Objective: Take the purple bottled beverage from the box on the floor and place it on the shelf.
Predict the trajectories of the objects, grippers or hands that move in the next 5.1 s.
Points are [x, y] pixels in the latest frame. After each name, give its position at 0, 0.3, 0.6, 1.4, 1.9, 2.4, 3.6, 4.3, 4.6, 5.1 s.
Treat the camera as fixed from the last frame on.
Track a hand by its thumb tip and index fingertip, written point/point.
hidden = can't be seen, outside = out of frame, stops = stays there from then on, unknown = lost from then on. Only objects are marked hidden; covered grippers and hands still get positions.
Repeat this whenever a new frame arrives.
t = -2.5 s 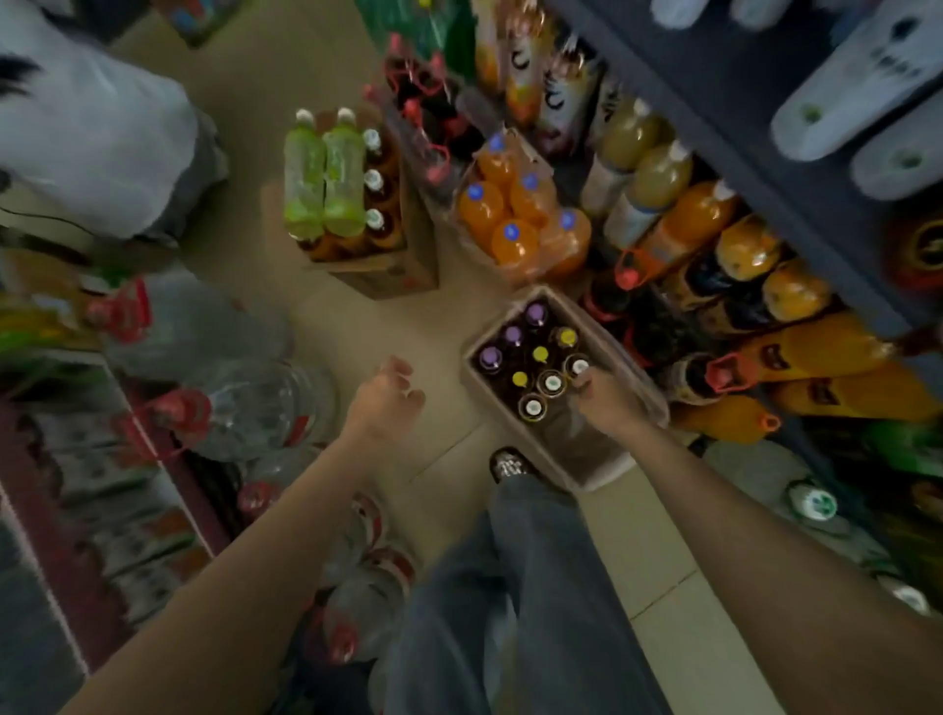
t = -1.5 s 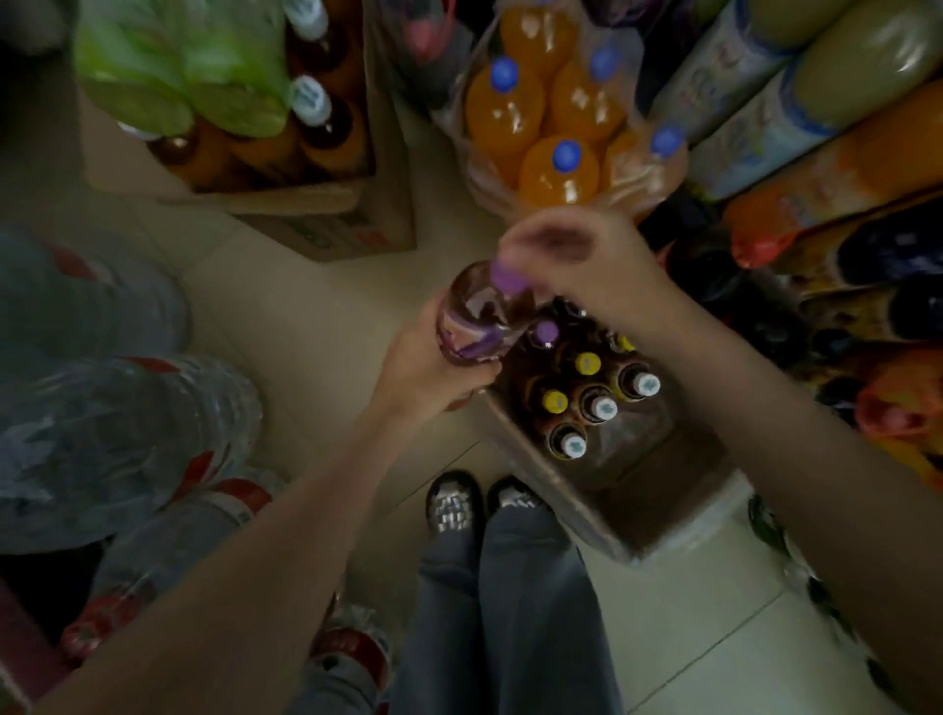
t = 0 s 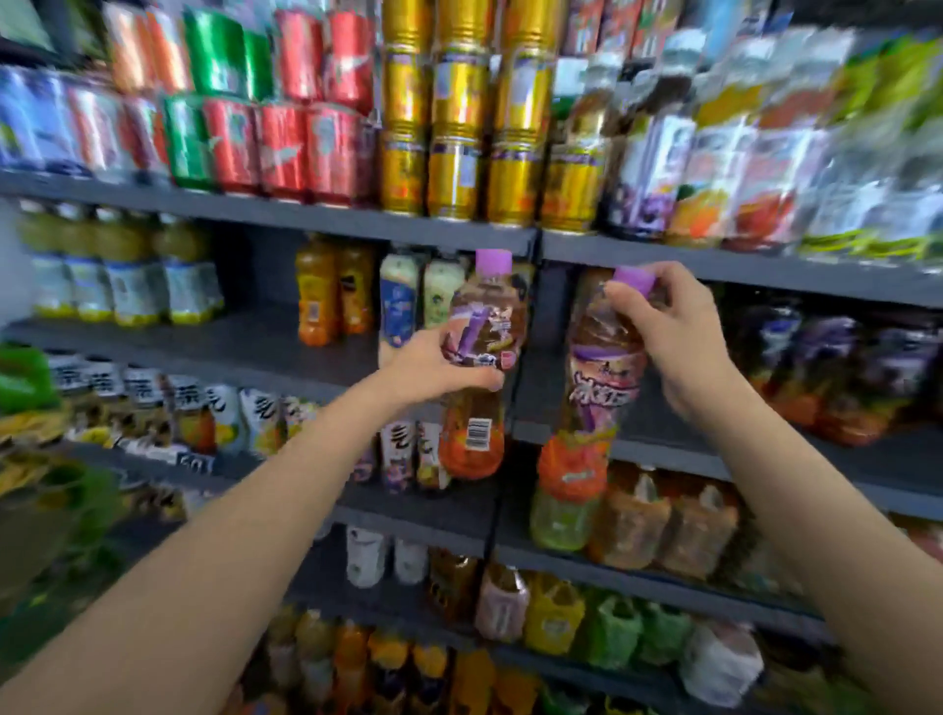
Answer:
purple-capped iced tea bottle: [480, 369] [651, 366] [690, 369] [734, 376] [747, 369] [736, 361] hidden hidden hidden [726, 356]
purple-capped iced tea bottle: [597, 386] [842, 385] [886, 393] [836, 385] [829, 379] [827, 375] hidden hidden hidden [732, 359]
purple-capped iced tea bottle: outside outside outside outside outside outside outside outside [178, 650] [437, 391]
left hand: [510, 377]/[476, 359] [691, 393]/[663, 352] [738, 393]/[704, 345] [775, 397]/[735, 357] [781, 389]/[749, 364] [767, 392]/[742, 372] outside outside [180, 689]/[164, 637] [449, 379]/[436, 390]
right hand: [599, 285]/[621, 289] [878, 290]/[899, 296] [922, 328]/outside [817, 425]/[859, 406] [811, 413]/[848, 404] [811, 415]/[847, 402] outside outside [163, 624]/[182, 603] [463, 445]/[457, 426]

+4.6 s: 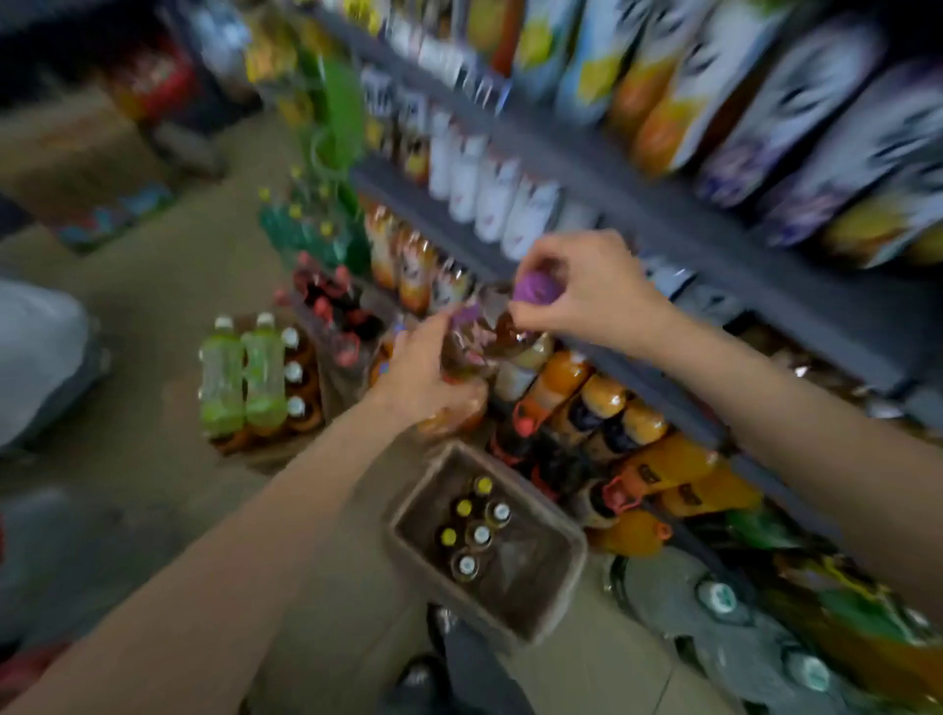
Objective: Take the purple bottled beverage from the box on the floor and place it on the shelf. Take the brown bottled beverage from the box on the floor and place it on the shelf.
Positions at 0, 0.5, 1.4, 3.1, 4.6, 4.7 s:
white-capped iced tea bottle: [464, 565] [464, 565] [464, 565] [464, 565] [409, 540] [412, 535]

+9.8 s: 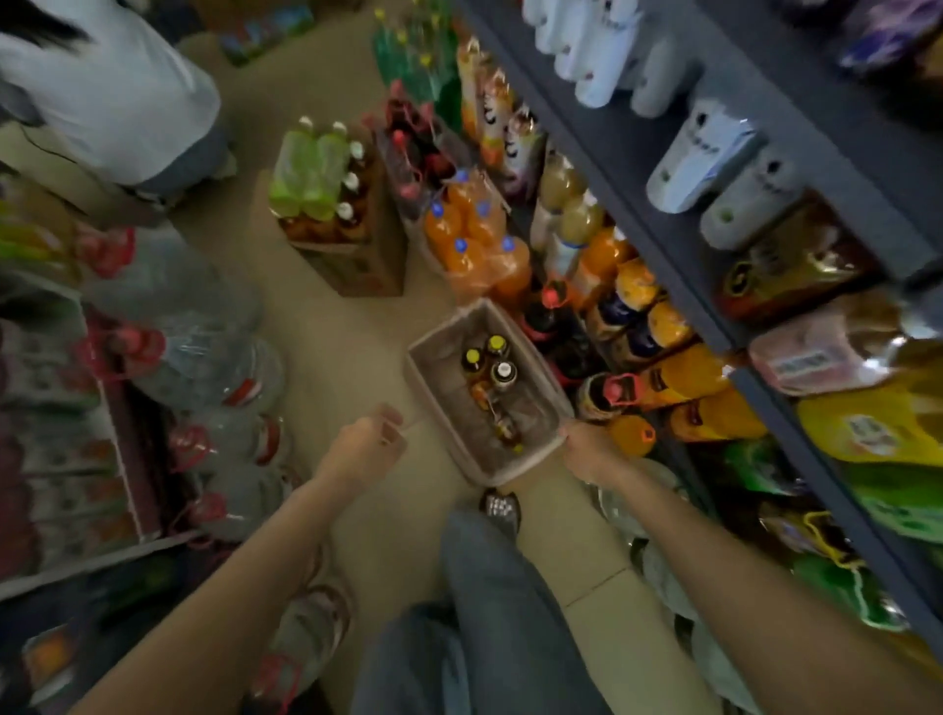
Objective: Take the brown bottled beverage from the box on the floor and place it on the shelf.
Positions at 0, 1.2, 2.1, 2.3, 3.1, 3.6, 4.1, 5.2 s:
white-capped iced tea bottle: [502, 376] [619, 264] hidden hidden hidden hidden hidden hidden
yellow-capped brown tea bottle: [497, 349] [497, 349] [497, 349] [497, 349] [497, 349] [497, 349] [497, 349] [473, 374]
left hand: [397, 442]/[397, 427] [595, 320]/[631, 266] unknown
right hand: [561, 446]/[547, 438] [650, 194]/[646, 176] unknown

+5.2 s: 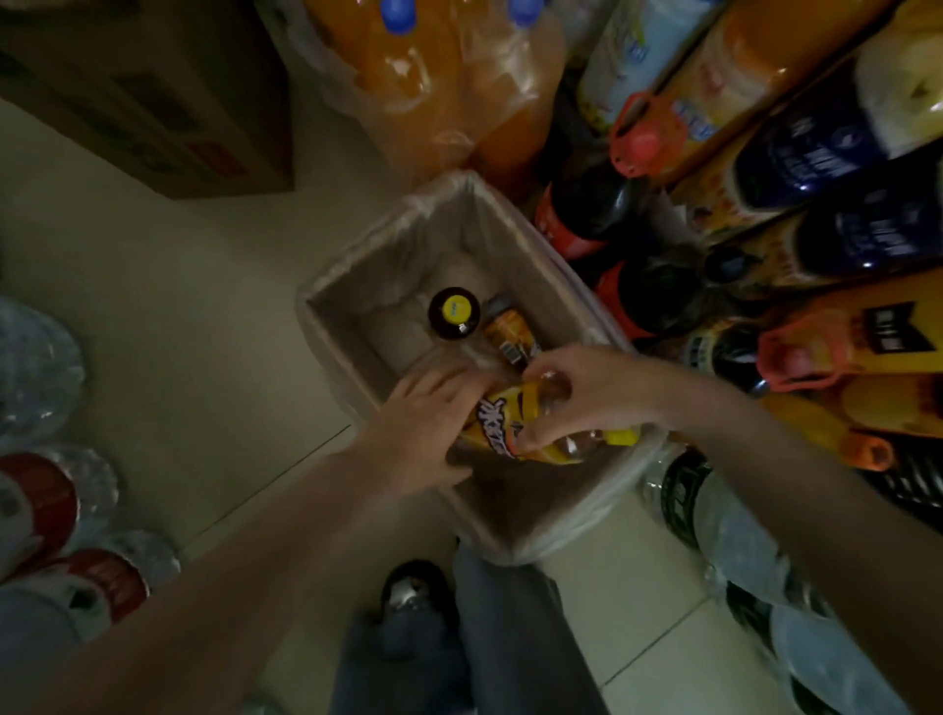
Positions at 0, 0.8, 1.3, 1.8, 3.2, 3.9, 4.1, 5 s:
yellow-capped brown tea bottle: [513, 339] [491, 365] [466, 414] [500, 413] hidden hidden hidden hidden
yellow-capped brown tea bottle: [533, 422] [420, 318] [382, 339] [363, 347] hidden hidden hidden hidden
left hand: [479, 463]/[496, 364] [446, 367]/[425, 324] [431, 396]/[385, 342] [397, 385]/[381, 358] unknown
right hand: [507, 448]/[516, 408] [503, 396]/[498, 383] [493, 441]/[473, 420] [504, 418]/[482, 415] unknown

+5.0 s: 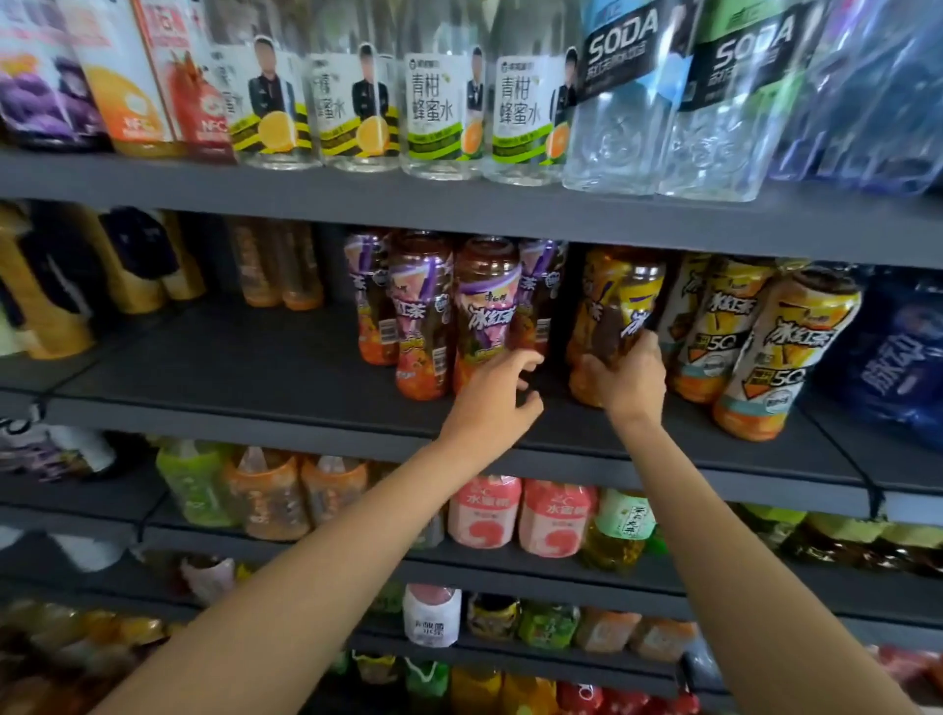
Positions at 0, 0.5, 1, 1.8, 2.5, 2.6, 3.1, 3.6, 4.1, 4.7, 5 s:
yellow-capped brown tea bottle: outside outside outside outside outside outside outside [579, 368] [625, 347] [564, 355] hidden
yellow-capped brown tea bottle: [619, 327] hidden hidden hidden hidden hidden [53, 445] hidden hidden hidden hidden
left hand: [538, 388]/[544, 349] outside outside outside outside outside outside [410, 416]/[417, 367] [479, 412]/[485, 362] [232, 474]/[239, 437] outside
right hand: [586, 358]/[629, 342] [148, 581]/[160, 531] outside outside outside outside outside [539, 386]/[605, 361] [596, 354]/[654, 337] [283, 406]/[280, 364] outside

